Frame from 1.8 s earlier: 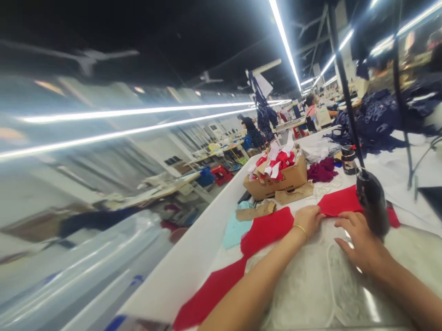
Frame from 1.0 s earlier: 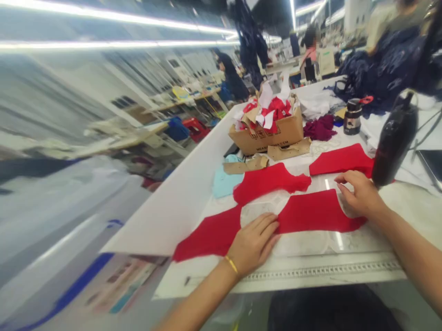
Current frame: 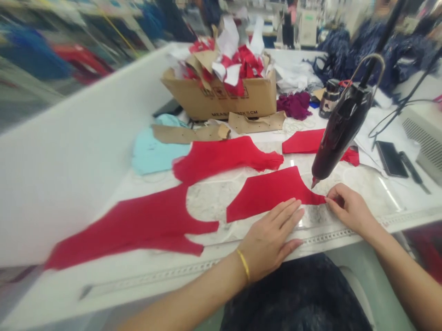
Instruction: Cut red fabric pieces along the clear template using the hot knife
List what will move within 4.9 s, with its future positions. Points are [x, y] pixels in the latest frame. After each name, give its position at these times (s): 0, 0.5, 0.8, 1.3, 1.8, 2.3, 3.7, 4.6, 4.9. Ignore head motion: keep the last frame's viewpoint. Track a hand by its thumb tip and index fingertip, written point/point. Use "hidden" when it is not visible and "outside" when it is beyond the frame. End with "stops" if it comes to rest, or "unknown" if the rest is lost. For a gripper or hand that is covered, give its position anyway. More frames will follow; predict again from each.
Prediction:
red fabric piece: [269, 193] [270, 192] [271, 192] [271, 193] [272, 192] [272, 192] [273, 193] [285, 199] [281, 202]
left hand: [300, 239]/[304, 212] [321, 232]/[322, 205] [333, 236]/[330, 211] [331, 238]/[331, 213] [331, 238]/[332, 214] [330, 240]/[331, 215] [333, 241]/[334, 216] [248, 215]/[257, 208] [268, 176]/[268, 176]
right hand: [328, 199]/[332, 203] [331, 199]/[331, 195] [333, 199]/[332, 190] [347, 198]/[345, 190] [336, 204]/[338, 209] [343, 197]/[343, 196] [349, 209]/[344, 200] [348, 209]/[348, 199] [313, 197]/[312, 192]

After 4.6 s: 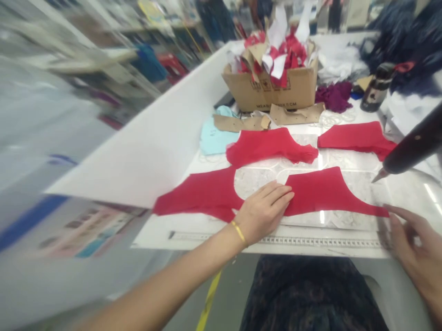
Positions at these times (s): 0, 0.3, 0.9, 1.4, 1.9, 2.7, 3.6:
red fabric piece: [321, 192] [316, 194] [311, 196] [310, 194] [314, 192] [319, 190] [319, 189]
clear plastic template: [325, 204] [318, 203] [314, 196] [317, 190] [324, 189] [329, 203] [335, 203]
left hand: [286, 201]/[294, 196] [305, 167]/[304, 167] [315, 164]/[313, 168] [296, 163]/[297, 164] [275, 179]/[278, 180] [280, 196]/[280, 201] [285, 214]/[301, 207]
right hand: [392, 215]/[393, 205] [353, 195]/[351, 190] [330, 176]/[323, 161] [346, 175]/[339, 178] [370, 185]/[357, 188] [383, 201]/[374, 199] [406, 199]/[403, 187]

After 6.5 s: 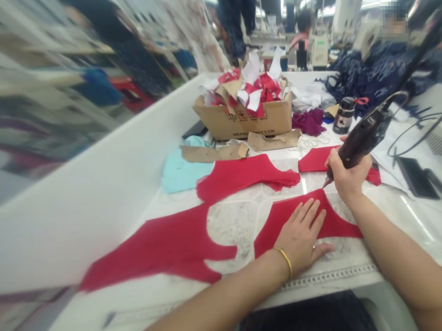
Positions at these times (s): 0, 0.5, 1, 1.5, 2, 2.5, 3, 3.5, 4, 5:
black hot knife: [363, 140] [364, 142] [362, 154] [360, 166] [344, 170] [330, 183] [322, 184] [318, 184] [312, 187] [313, 188]
left hand: [335, 248]/[322, 210] [336, 252]/[323, 212] [336, 262]/[323, 218] [305, 263]/[292, 225] [317, 272]/[298, 232] [297, 253]/[293, 235] [311, 276]/[289, 238] [303, 284]/[288, 240] [302, 291]/[288, 240] [304, 279]/[287, 240]

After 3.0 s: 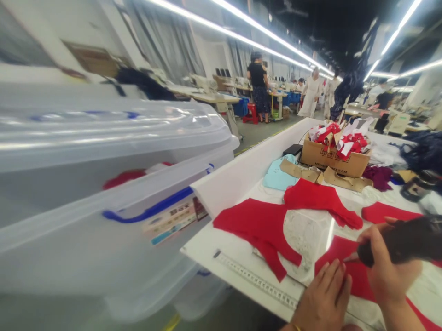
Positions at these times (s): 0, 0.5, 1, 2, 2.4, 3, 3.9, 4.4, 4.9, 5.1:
black hot knife: [402, 242] [397, 240] [395, 240] [395, 240] [396, 240] [397, 239] [396, 238] [387, 238] [386, 239] [383, 238]
left hand: outside/[349, 277] outside/[349, 278] outside/[349, 279] outside/[347, 279] [361, 329]/[347, 280] outside/[348, 281] outside/[350, 283] outside/[350, 288] outside/[353, 293] outside/[354, 295]
right hand: [367, 227]/[380, 224] [363, 224]/[376, 221] [359, 224]/[374, 221] [357, 228]/[372, 222] [355, 228]/[370, 221] [358, 226]/[372, 220] [355, 227]/[370, 220] [344, 232]/[359, 222] stops

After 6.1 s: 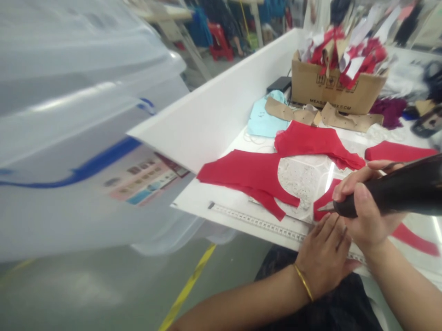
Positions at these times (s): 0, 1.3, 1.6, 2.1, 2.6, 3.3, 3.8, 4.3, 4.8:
black hot knife: [395, 191] [406, 193] [407, 193] [408, 191] [409, 192] [407, 192] [407, 191] [416, 204] [418, 206]
left hand: [369, 268]/[351, 229] [317, 215]/[318, 214] [319, 214]/[317, 214] [317, 213]/[317, 215] [321, 216]/[316, 215] [321, 214]/[319, 213] [300, 216]/[312, 216] [315, 214]/[314, 216] [313, 212]/[313, 214]
right hand: [350, 187]/[368, 167] [358, 187]/[380, 170] [366, 185]/[387, 169] [367, 183]/[391, 168] [374, 182]/[393, 168] [370, 183]/[393, 168] [370, 181]/[385, 177] [425, 183]/outside unknown

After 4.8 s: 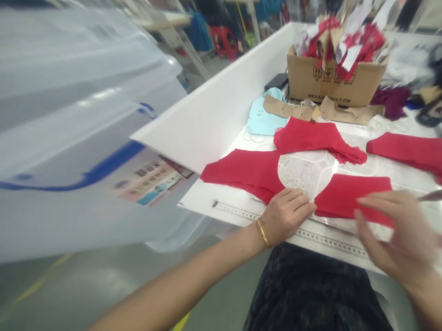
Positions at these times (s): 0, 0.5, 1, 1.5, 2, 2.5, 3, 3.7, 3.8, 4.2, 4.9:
red fabric piece: [356, 195] [365, 198] [366, 197] [368, 197] [362, 196] stops
left hand: [314, 207]/[314, 210] [311, 216]/[314, 212] [312, 210]/[316, 202] [312, 211]/[316, 203] [305, 215]/[314, 207] [303, 218]/[317, 214] [316, 211]/[315, 214] [320, 210]/[313, 214] [326, 217]/[314, 214] [321, 209]/[314, 212] [317, 205]/[310, 211]

